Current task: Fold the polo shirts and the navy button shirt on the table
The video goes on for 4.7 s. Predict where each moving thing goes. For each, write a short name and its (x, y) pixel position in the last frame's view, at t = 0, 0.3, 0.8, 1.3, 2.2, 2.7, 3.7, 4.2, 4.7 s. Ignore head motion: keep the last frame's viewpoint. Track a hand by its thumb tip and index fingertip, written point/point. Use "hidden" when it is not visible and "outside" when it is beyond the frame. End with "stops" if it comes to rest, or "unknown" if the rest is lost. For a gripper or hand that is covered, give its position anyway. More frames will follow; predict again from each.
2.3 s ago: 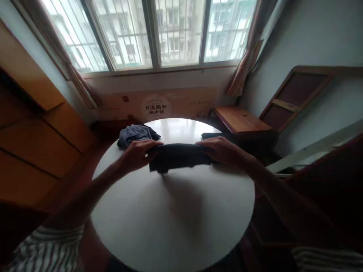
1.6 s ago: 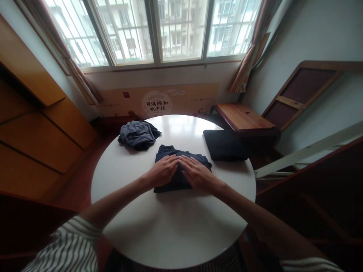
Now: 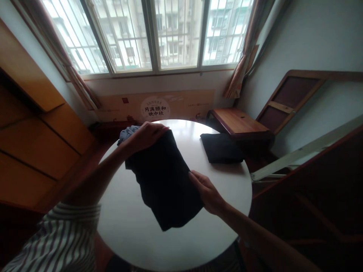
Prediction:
navy button shirt: (164, 180) (176, 180) (175, 181) (175, 181) (216, 141) (219, 143) stops
left hand: (169, 128)/(167, 134) (172, 138)/(173, 141) (172, 160)/(172, 153) (182, 157)/(177, 152) (209, 125)/(208, 122) (204, 145)/(199, 151) (229, 176)/(232, 166) (167, 148)/(168, 147) (139, 142)/(140, 139)
right hand: (189, 172)/(184, 181) (193, 182)/(191, 176) (170, 207)/(164, 186) (185, 178)/(182, 171) (223, 147)/(222, 140) (225, 137)/(221, 139) (203, 138)/(204, 134) (186, 149)/(184, 147) (188, 152)/(184, 150)

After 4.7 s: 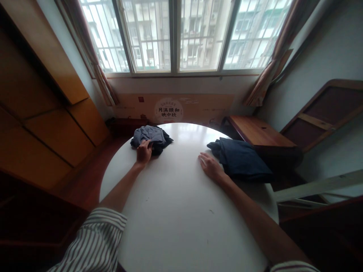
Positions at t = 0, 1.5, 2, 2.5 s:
grey polo shirt with white trim: (150, 138) (196, 169) (194, 172) (182, 166)
left hand: (152, 144)/(152, 141) (172, 151)/(175, 155) (183, 174)/(182, 168) (179, 162)/(180, 152)

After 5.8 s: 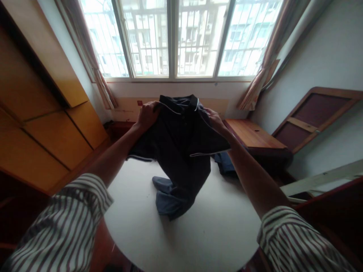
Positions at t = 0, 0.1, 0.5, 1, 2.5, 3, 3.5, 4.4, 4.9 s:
grey polo shirt with white trim: (181, 151) (180, 154) (180, 164) (178, 166) (183, 182) (177, 190) (179, 190) (180, 191) (181, 177)
left hand: (161, 108)/(161, 106) (163, 114)/(161, 108) (164, 160)/(157, 164) (157, 149)/(153, 146) (144, 210)/(141, 212) unknown

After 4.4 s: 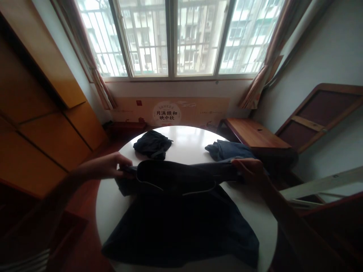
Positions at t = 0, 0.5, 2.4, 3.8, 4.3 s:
grey polo shirt with white trim: (180, 202) (182, 182) (179, 190) (181, 190) (183, 195)
right hand: (231, 160)/(230, 173) (201, 139)/(198, 138) (167, 196)/(163, 182) (164, 211)/(158, 190) outside/(172, 261)

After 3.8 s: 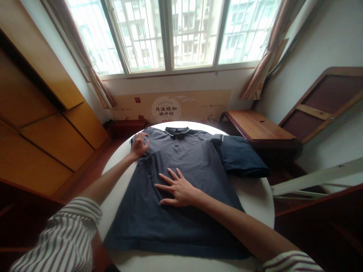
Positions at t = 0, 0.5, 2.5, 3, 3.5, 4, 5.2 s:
grey polo shirt with white trim: (179, 185) (179, 190) (180, 191) (180, 193) (181, 191) (181, 186) (179, 189)
left hand: (147, 141)/(148, 137) (150, 207)/(158, 196) (189, 186)/(193, 173) (190, 186)/(193, 173) (167, 129)/(165, 127) (165, 126)/(166, 123) (131, 247)/(143, 240)
right hand: (161, 206)/(155, 186) outside/(167, 253) (208, 131)/(213, 131) (198, 138)/(199, 137) (195, 132)/(198, 133) (204, 127)/(201, 121) (258, 264)/(244, 267)

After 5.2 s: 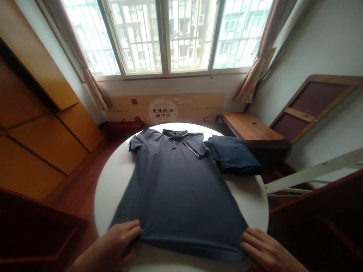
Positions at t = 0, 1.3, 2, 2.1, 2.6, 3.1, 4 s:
left hand: (133, 248)/(145, 240) (168, 133)/(167, 128) (167, 133)/(166, 130) (167, 132)/(165, 130) (157, 134)/(158, 130) (136, 142)/(133, 146) (152, 133)/(150, 135)
right hand: (256, 255)/(243, 259) (191, 134)/(191, 133) (191, 128)/(190, 130) (188, 134)/(187, 136) (185, 144)/(181, 141) (167, 244)/(153, 214) unknown

